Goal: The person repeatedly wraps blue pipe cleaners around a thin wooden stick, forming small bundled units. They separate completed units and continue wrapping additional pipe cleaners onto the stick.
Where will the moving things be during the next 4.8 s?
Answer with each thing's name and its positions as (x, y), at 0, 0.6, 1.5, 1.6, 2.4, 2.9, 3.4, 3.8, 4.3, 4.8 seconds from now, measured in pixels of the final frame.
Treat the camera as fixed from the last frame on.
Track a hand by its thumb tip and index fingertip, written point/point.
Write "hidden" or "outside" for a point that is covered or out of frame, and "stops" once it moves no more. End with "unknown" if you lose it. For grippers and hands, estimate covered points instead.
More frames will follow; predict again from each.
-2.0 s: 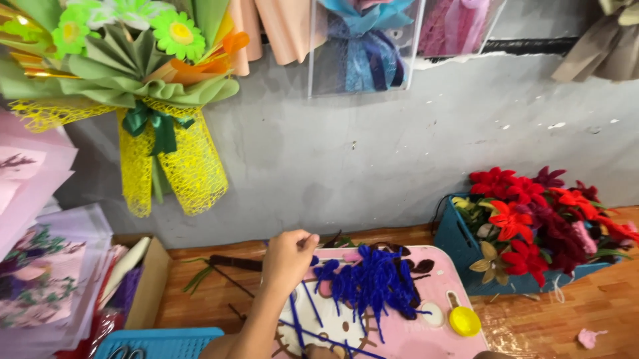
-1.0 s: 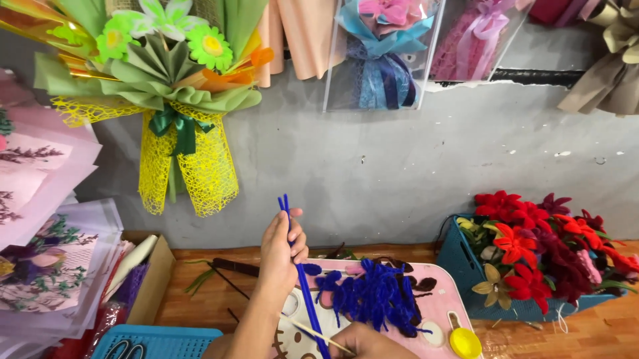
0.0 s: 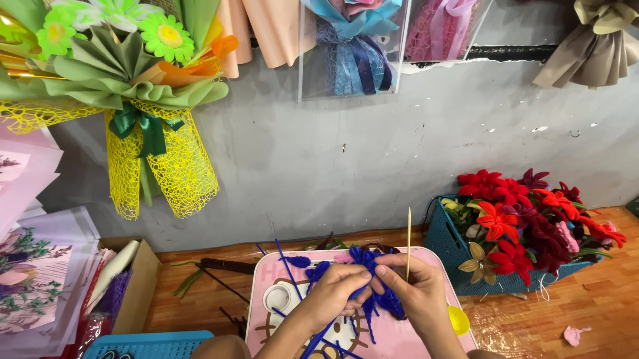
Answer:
thin wooden stick: (408, 249) (328, 269) (330, 279) (335, 279) (374, 263) (385, 266) (387, 270) (366, 259) (381, 254) (397, 260)
folded blue pipe cleaner bundle: (327, 327) (332, 306) (283, 272) (288, 276) (361, 285) (369, 284) (348, 306) (338, 292) (335, 272) (338, 263)
left hand: (371, 275)/(380, 294) (323, 232)/(329, 245) (207, 212)/(218, 219) (224, 210)/(236, 219) (360, 260)/(350, 281) (370, 268)/(366, 293) (374, 281)/(371, 307) (334, 242)/(340, 256) (293, 236)/(303, 242) (323, 241)/(305, 210)
right hand: (378, 271)/(377, 261) (333, 297)/(324, 306) (339, 301)/(345, 325) (342, 300)/(352, 324) (370, 280)/(367, 272) (382, 274)/(381, 277) (378, 277)/(375, 281) (348, 288)/(346, 291) (352, 277)/(357, 286) (368, 274)/(376, 285)

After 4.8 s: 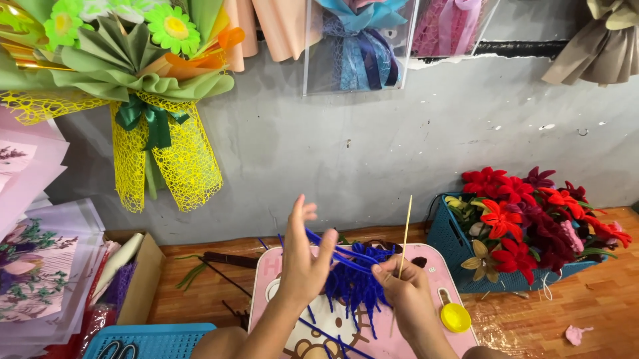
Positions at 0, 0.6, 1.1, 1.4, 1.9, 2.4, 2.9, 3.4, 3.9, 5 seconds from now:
thin wooden stick: (403, 254) (402, 258) (359, 257) (346, 270) (367, 273) (367, 276) (405, 246) (405, 253) (397, 265) (373, 260)
folded blue pipe cleaner bundle: (344, 256) (375, 276) (340, 274) (328, 274) (327, 273) (340, 275) (368, 267) (369, 271) (369, 279) (349, 260)
left hand: (330, 233)/(313, 203) (371, 276)/(371, 276) (345, 237)/(356, 238) (306, 223)/(315, 221) (292, 227)/(300, 219) (341, 246)/(352, 240) (364, 260)/(373, 251) (367, 262)/(377, 253) (371, 265)/(372, 289) (340, 246)/(352, 249)
right hand: (374, 268)/(382, 279) (376, 271)/(382, 281) (348, 280)/(340, 271) (332, 291)/(331, 271) (343, 285)/(342, 274) (359, 278)/(357, 273) (379, 264)/(372, 257) (376, 271)/(375, 265) (377, 269)/(377, 267) (355, 275)/(356, 279)

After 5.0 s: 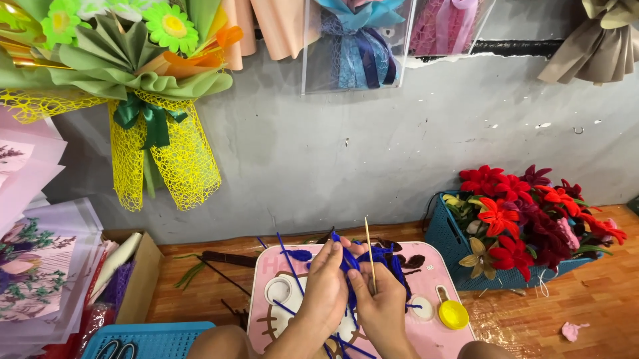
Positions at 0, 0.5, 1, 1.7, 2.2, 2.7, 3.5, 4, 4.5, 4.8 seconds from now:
thin wooden stick: (370, 256) (377, 247) (378, 252) (381, 261) hidden hidden (392, 236) (371, 245) (414, 252) (407, 250)
folded blue pipe cleaner bundle: (346, 256) (364, 287) (372, 287) (368, 280) (324, 242) (305, 230) (365, 247) (334, 228) (370, 247) (363, 258)
long blue pipe cleaner: (329, 335) (329, 335) (329, 335) (329, 335) (329, 335) (340, 290) (356, 227) (330, 258) (323, 213) (289, 273)
left hand: (337, 242)/(349, 246) (367, 298)/(370, 264) (368, 292)/(358, 294) (369, 286)/(349, 291) (330, 239)/(320, 259) (304, 218)/(312, 216) (354, 249)/(359, 249) (328, 232)/(329, 232) (367, 257)/(359, 252) (372, 270)/(368, 242)
right hand: (352, 272)/(353, 276) (362, 280)/(369, 291) (373, 286)/(383, 298) (371, 273)/(378, 294) (350, 328)/(354, 327) (354, 319)/(346, 319) (387, 254)/(384, 267) (360, 267)/(353, 269) (399, 251)/(389, 252) (391, 256)/(378, 260)

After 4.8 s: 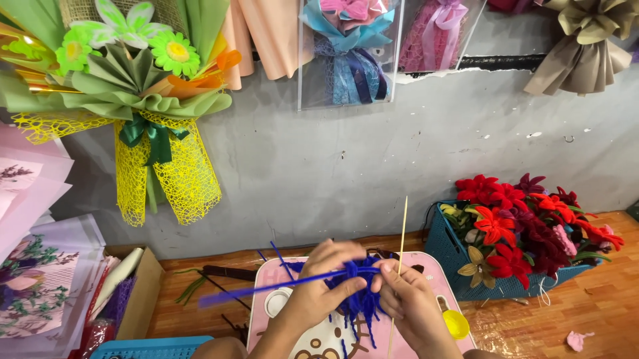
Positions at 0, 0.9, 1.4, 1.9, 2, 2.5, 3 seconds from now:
thin wooden stick: (400, 259) (470, 259) (380, 307) (366, 304) (380, 292) (492, 270) hidden
folded blue pipe cleaner bundle: (357, 268) (359, 288) hidden hidden hidden (364, 289) (381, 294)
long blue pipe cleaner: (285, 284) (366, 281) (365, 317) (366, 327) (370, 321) (386, 279) (418, 274)
left hand: (365, 280)/(362, 252) (362, 286)/(362, 292) (367, 310)/(370, 319) (364, 321)/(371, 329) (374, 320)/(365, 333) (394, 314)/(382, 292) (384, 296)/(383, 307)
right hand: (385, 266)/(373, 270) (426, 260)/(418, 254) (360, 305)/(353, 287) (356, 306)/(349, 302) (366, 294)/(365, 291) (430, 264)/(434, 266) (460, 249)/(464, 258)

